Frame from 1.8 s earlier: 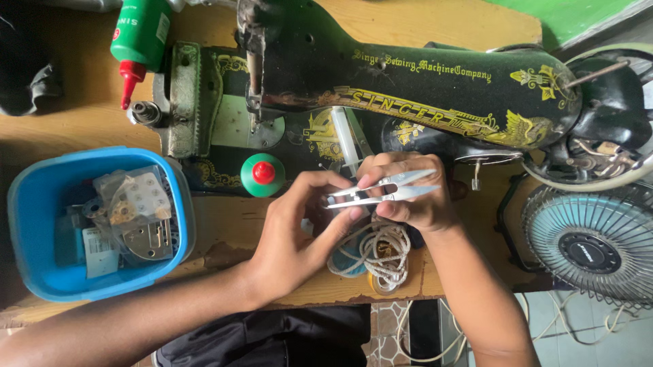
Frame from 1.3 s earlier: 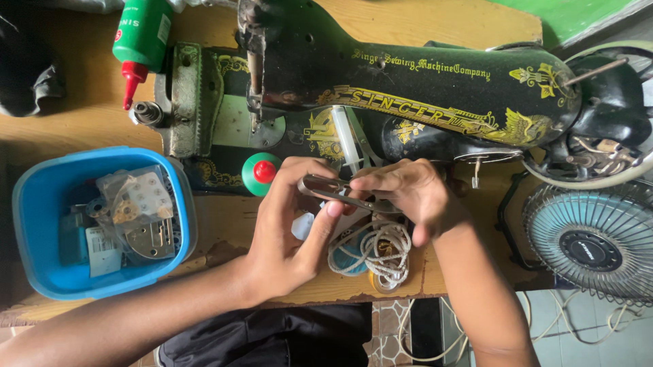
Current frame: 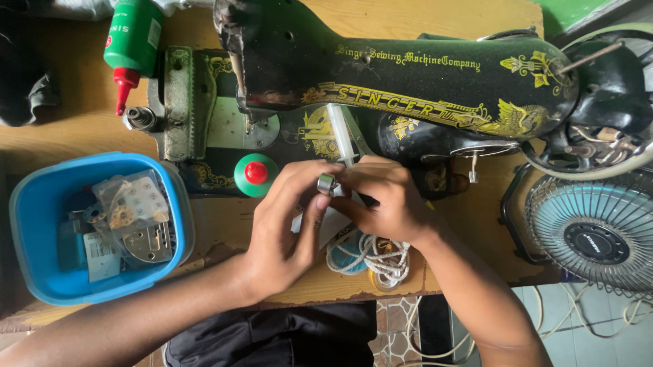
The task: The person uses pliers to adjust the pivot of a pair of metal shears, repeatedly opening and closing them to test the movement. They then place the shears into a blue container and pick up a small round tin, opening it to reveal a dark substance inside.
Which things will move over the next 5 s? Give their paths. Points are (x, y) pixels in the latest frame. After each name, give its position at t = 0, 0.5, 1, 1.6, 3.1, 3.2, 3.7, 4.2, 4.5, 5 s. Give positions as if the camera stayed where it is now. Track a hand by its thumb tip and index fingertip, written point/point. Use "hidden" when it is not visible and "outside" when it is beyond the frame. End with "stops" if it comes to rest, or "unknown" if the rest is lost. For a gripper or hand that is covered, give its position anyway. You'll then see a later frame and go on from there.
metal thread snips: (331, 189) (329, 192) (330, 193) (332, 191) (352, 194) (359, 196) (370, 191) (370, 191) (369, 192) (378, 201)
left hand: (323, 195)/(330, 167) (321, 196)/(330, 173) (323, 197)/(332, 174) (328, 195)/(334, 172) (352, 216)/(347, 182) (355, 222)/(350, 188) (358, 229)/(349, 203) (357, 233)/(353, 217) (355, 231)/(356, 213) (363, 242)/(355, 217)
right hand: (334, 199)/(336, 186) (337, 192)/(335, 187) (338, 194)/(334, 184) (339, 192)/(334, 180) (370, 211)/(346, 164) (370, 215)/(346, 178) (383, 195)/(358, 188) (379, 194)/(358, 191) (376, 194)/(357, 193) (405, 192)/(371, 191)

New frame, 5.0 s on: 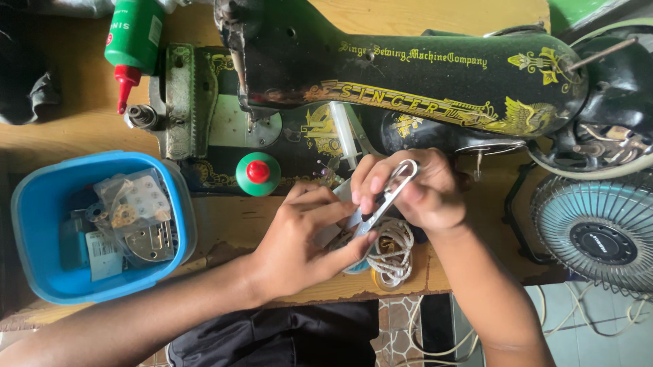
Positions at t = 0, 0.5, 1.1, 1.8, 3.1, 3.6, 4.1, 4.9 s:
metal thread snips: (384, 201) (380, 196) (360, 188) (351, 181) (364, 165) (362, 166) (366, 175) (365, 183)
small green oil bottle with red nozzle: (258, 173) (258, 173) (258, 173) (258, 173) (301, 162) (304, 168) (320, 177) (321, 180)
left hand: (368, 242)/(360, 216) (367, 237)/(362, 204) (342, 210)/(336, 216) (331, 195)/(333, 195) (311, 155)/(312, 141) (312, 166)/(319, 146) (328, 180)/(337, 148) (328, 183)/(332, 160)
right hand: (412, 192)/(377, 191) (427, 175)/(391, 173) (383, 173)/(378, 167) (340, 193)/(345, 161) (357, 174)/(363, 151) (357, 174)/(360, 152) (357, 184)/(359, 160) (351, 190)/(353, 168)

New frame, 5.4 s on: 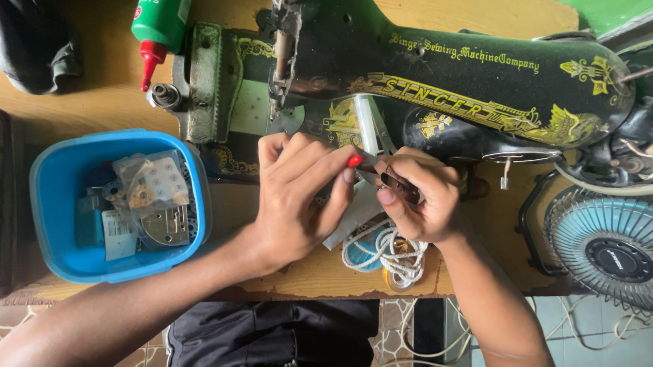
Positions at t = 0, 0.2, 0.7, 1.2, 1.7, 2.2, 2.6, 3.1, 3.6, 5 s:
metal thread snips: (388, 177) (387, 177) (392, 175) (398, 173) (396, 172) (407, 175) (399, 180) (394, 181) (383, 185) (380, 184)
small green oil bottle with red nozzle: (336, 169) (335, 170) (335, 170) (323, 159) (323, 154) (334, 143) stops
left hand: (348, 171)/(356, 153) (348, 173)/(354, 154) (346, 170)/(354, 149) (333, 154)/(342, 138) (334, 148)/(346, 130) (366, 200)/(356, 156) (380, 206)/(386, 159) (377, 201)/(380, 159) (375, 198)/(375, 174) (367, 193)/(370, 175)
right hand: (378, 187)/(383, 171) (381, 188)/(382, 167) (389, 179)/(390, 160) (387, 175)/(394, 165) (388, 175)/(386, 159) (398, 162)/(397, 142) (389, 178)/(402, 161) (387, 179)/(399, 165) (377, 185)/(391, 173) (375, 188)/(388, 171)

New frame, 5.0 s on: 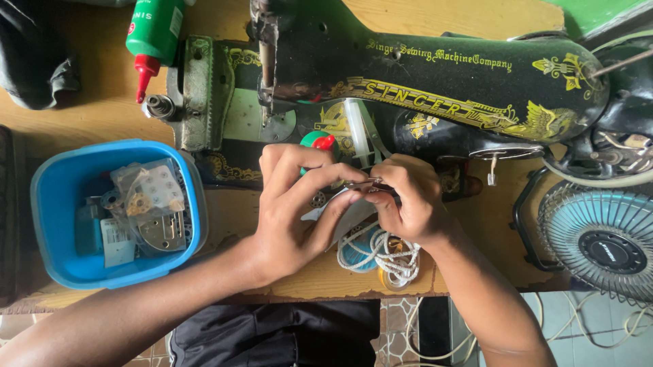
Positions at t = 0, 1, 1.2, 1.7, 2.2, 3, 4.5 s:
left hand: (354, 194)/(354, 176) (355, 193)/(355, 174) (355, 192)/(354, 177) (356, 193)/(356, 174) (356, 193)/(355, 173) (363, 198)/(349, 161) (367, 206)/(362, 185)
right hand: (363, 189)/(375, 173) (368, 188)/(376, 175) (367, 191)/(375, 177) (369, 188)/(377, 177) (366, 189)/(375, 175) (377, 192)/(374, 184) (361, 203)/(372, 195)

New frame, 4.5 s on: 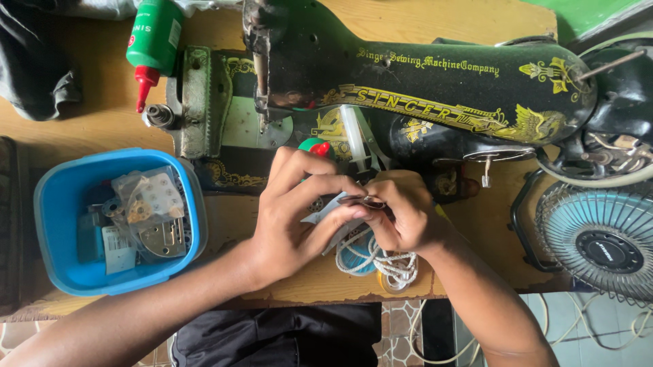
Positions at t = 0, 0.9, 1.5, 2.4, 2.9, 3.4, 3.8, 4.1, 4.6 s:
metal thread snips: (363, 202) (366, 208) (375, 210) (366, 212) (361, 205) (361, 205) (358, 206) (362, 203) (354, 193)
left hand: (361, 210)/(355, 189) (365, 217)/(356, 196) (366, 224)/(365, 193) (364, 220)/(360, 200) (364, 214)/(359, 192) (365, 213)/(351, 192) (367, 213)/(352, 200) (365, 213)/(354, 193) (355, 192)/(343, 182)
right hand: (357, 207)/(368, 199) (359, 217)/(372, 208) (357, 223)/(368, 205) (354, 221)/(367, 205) (351, 216)/(362, 198) (349, 216)/(356, 194) (354, 208)/(367, 206) (352, 210)/(363, 199) (356, 198)/(366, 185)

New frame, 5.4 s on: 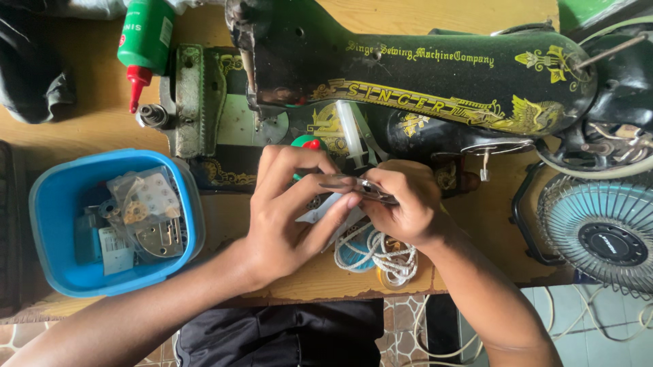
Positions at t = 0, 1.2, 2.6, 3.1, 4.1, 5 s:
metal thread snips: (359, 189) (365, 193) (364, 203) (368, 201) (370, 196) (391, 170)
left hand: (351, 198)/(347, 181) (350, 202)/(368, 174) (352, 206)/(362, 184) (354, 210)/(367, 185) (359, 205)/(357, 192) (356, 214)/(368, 166)
right hand: (355, 190)/(371, 178) (359, 203)/(375, 189) (354, 212)/(372, 200) (357, 216)/(373, 198) (351, 200)/(373, 193) (359, 201)/(359, 203)

